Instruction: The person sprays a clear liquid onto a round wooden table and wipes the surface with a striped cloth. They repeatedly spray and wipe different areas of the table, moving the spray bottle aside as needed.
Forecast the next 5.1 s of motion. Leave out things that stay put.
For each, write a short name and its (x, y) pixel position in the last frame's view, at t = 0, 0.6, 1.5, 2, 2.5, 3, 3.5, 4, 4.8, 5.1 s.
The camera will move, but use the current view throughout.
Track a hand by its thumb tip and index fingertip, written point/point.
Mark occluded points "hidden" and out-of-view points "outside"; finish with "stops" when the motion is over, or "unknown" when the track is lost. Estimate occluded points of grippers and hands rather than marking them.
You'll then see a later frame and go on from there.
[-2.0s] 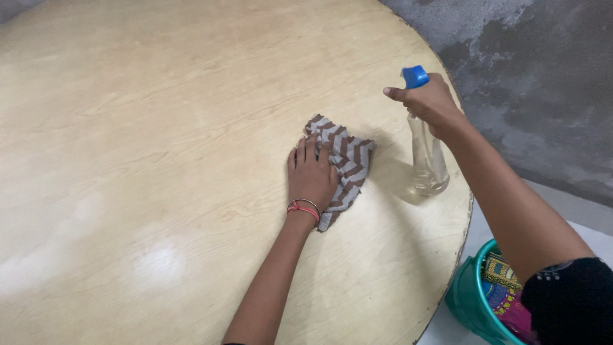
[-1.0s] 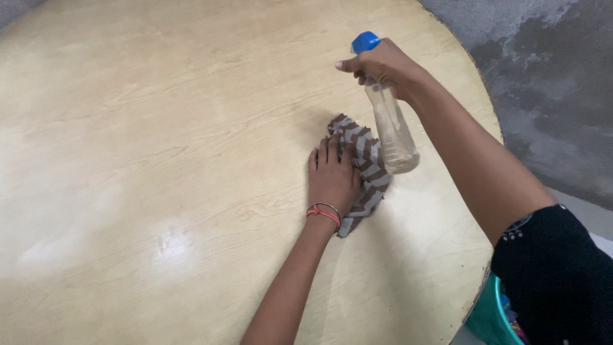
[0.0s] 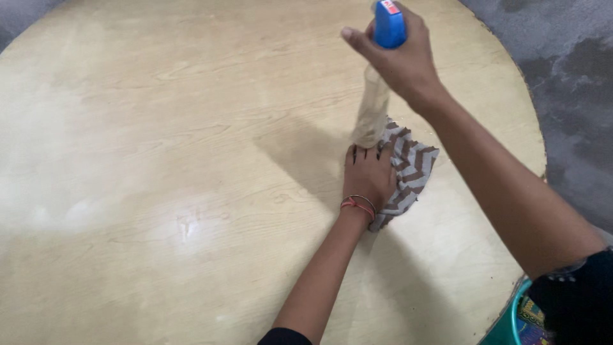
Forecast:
clear spray bottle with blue nozzle: (377, 84) (272, 132) (264, 128) stops
brown and grey striped cloth: (402, 171) (402, 171) (379, 164) (453, 119) (427, 183) (402, 249) (468, 174) (467, 252) (449, 265) (506, 182)
left hand: (392, 170)/(387, 144) (405, 168)/(389, 135) (334, 140)/(330, 119) (354, 142)/(344, 124) (338, 138)/(340, 119) (358, 156)/(349, 136) (380, 175)/(373, 137) (387, 176)/(379, 141) (390, 177)/(382, 142) (393, 177)/(384, 143)
right hand: (348, 36)/(372, 38) (230, 123)/(248, 96) (336, 159)/(340, 128) (420, 97)/(440, 72) (396, 161)/(416, 134) (372, 241)/(361, 206) (440, 154)/(443, 130) (433, 232)/(443, 197) (420, 256)/(414, 218) (486, 158)/(491, 134)

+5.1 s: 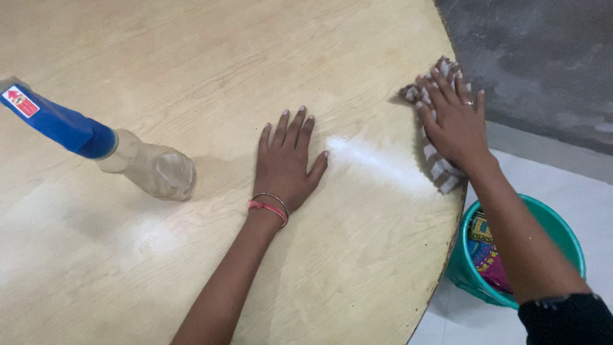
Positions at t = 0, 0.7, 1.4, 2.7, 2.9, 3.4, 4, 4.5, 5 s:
brown and grey striped cloth: (445, 127) (356, 227) (437, 99) (331, 68) (374, 59) (358, 115) (298, 111) (303, 50) (415, 71)
left hand: (327, 153)/(309, 116) (288, 129)/(292, 108) (307, 131)/(291, 104) (306, 145)/(263, 112) (309, 141)/(266, 109) (279, 111)/(258, 100) (264, 91)/(224, 70) (268, 92)/(225, 69) (266, 90)/(229, 74)
right hand: (421, 106)/(423, 77) (310, 244)/(289, 206) (407, 80)/(421, 57) (292, 53)/(295, 31) (341, 39)/(358, 5) (317, 96)/(335, 65) (257, 107)/(247, 78) (265, 40)/(269, 13) (387, 51)/(404, 29)

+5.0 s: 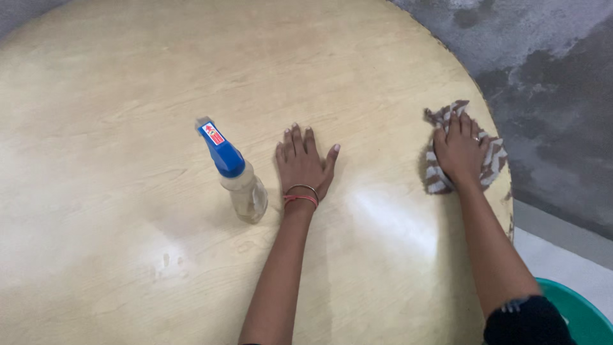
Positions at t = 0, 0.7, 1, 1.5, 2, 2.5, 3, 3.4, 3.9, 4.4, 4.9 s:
clear spray bottle with blue nozzle: (238, 178) (238, 178) (238, 178) (238, 178) (238, 178) (238, 178) (238, 178) (226, 173) (56, 242) outside outside
brown and grey striped cloth: (463, 150) (444, 153) (390, 134) (361, 204) (450, 158) (401, 176) (357, 238) (304, 271) (305, 263) (234, 269) (119, 315)
left hand: (336, 146)/(306, 127) (338, 150)/(307, 129) (341, 149)/(311, 130) (332, 154)/(305, 129) (338, 156)/(307, 133) (345, 159)/(318, 132) (322, 233)/(314, 217) (262, 204)/(207, 177) (115, 256)/(76, 241) (9, 342)/outside outside
right hand: (440, 130)/(456, 115) (413, 129)/(429, 111) (356, 117)/(368, 95) (318, 192)/(318, 162) (425, 141)/(441, 122) (368, 164)/(382, 137) (323, 231)/(322, 193) (263, 263)/(264, 223) (266, 258)/(260, 219) (190, 271)/(187, 233) (66, 331)/(49, 294)

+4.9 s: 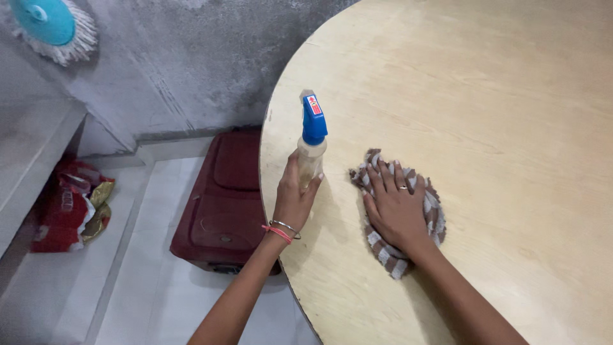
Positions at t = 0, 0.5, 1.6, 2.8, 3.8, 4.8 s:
clear spray bottle with blue nozzle: (311, 147) (286, 152) (308, 172) stops
brown and grey striped cloth: (398, 213) (383, 209) outside outside (553, 302) (601, 318)
left hand: (321, 174)/(302, 146) (307, 179)/(259, 154) (484, 172)/(464, 138) (468, 163)/(450, 137) (461, 163)/(445, 133) (467, 167)/(451, 137)
right hand: (366, 195)/(372, 167) (353, 194)/(356, 166) outside outside (515, 272)/(518, 237) (570, 283)/(581, 254)

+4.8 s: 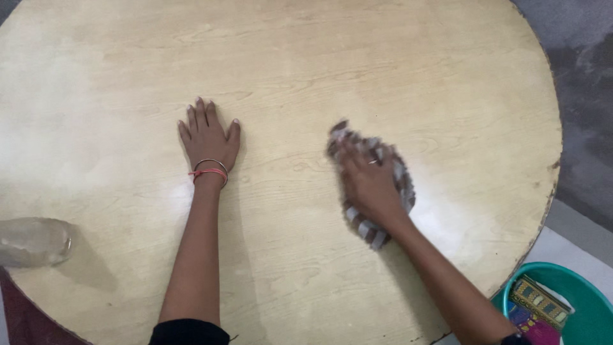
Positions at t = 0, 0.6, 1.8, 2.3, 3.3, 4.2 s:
brown and grey striped cloth: (372, 185) (415, 204) (443, 275) (516, 172) (411, 146) (538, 152)
left hand: (237, 123)/(211, 100) (347, 158)/(341, 126) (360, 157)/(341, 127) (409, 171)/(400, 136) (425, 183)/(406, 129) (410, 140)/(386, 105)
right hand: (346, 173)/(344, 147) (385, 187)/(374, 161) (417, 259)/(410, 225) (505, 143)/(509, 122) (385, 134)/(383, 101) (531, 129)/(556, 114)

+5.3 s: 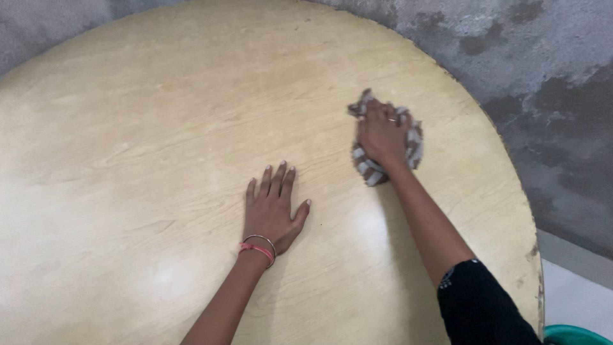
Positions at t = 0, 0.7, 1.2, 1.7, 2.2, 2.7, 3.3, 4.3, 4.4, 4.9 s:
brown and grey striped cloth: (386, 140) (322, 129) (461, 127) (471, 141) (336, 114) (287, 166) (388, 139) (356, 158) (376, 152) (434, 208)
left hand: (307, 203)/(290, 168) (300, 188)/(270, 157) (303, 189)/(273, 160) (306, 189)/(277, 163) (310, 189)/(280, 161) (313, 191)/(278, 156) (307, 187)/(284, 163) (299, 190)/(279, 166) (299, 189)/(279, 165) (291, 198)/(281, 177)
right hand: (364, 121)/(373, 103) (297, 115)/(295, 95) (445, 107)/(457, 92) (460, 118)/(480, 105) (312, 96)/(319, 80) (261, 179)/(248, 150) (365, 123)/(371, 105) (331, 142)/(335, 120) (354, 134)/(359, 115) (417, 185)/(432, 165)

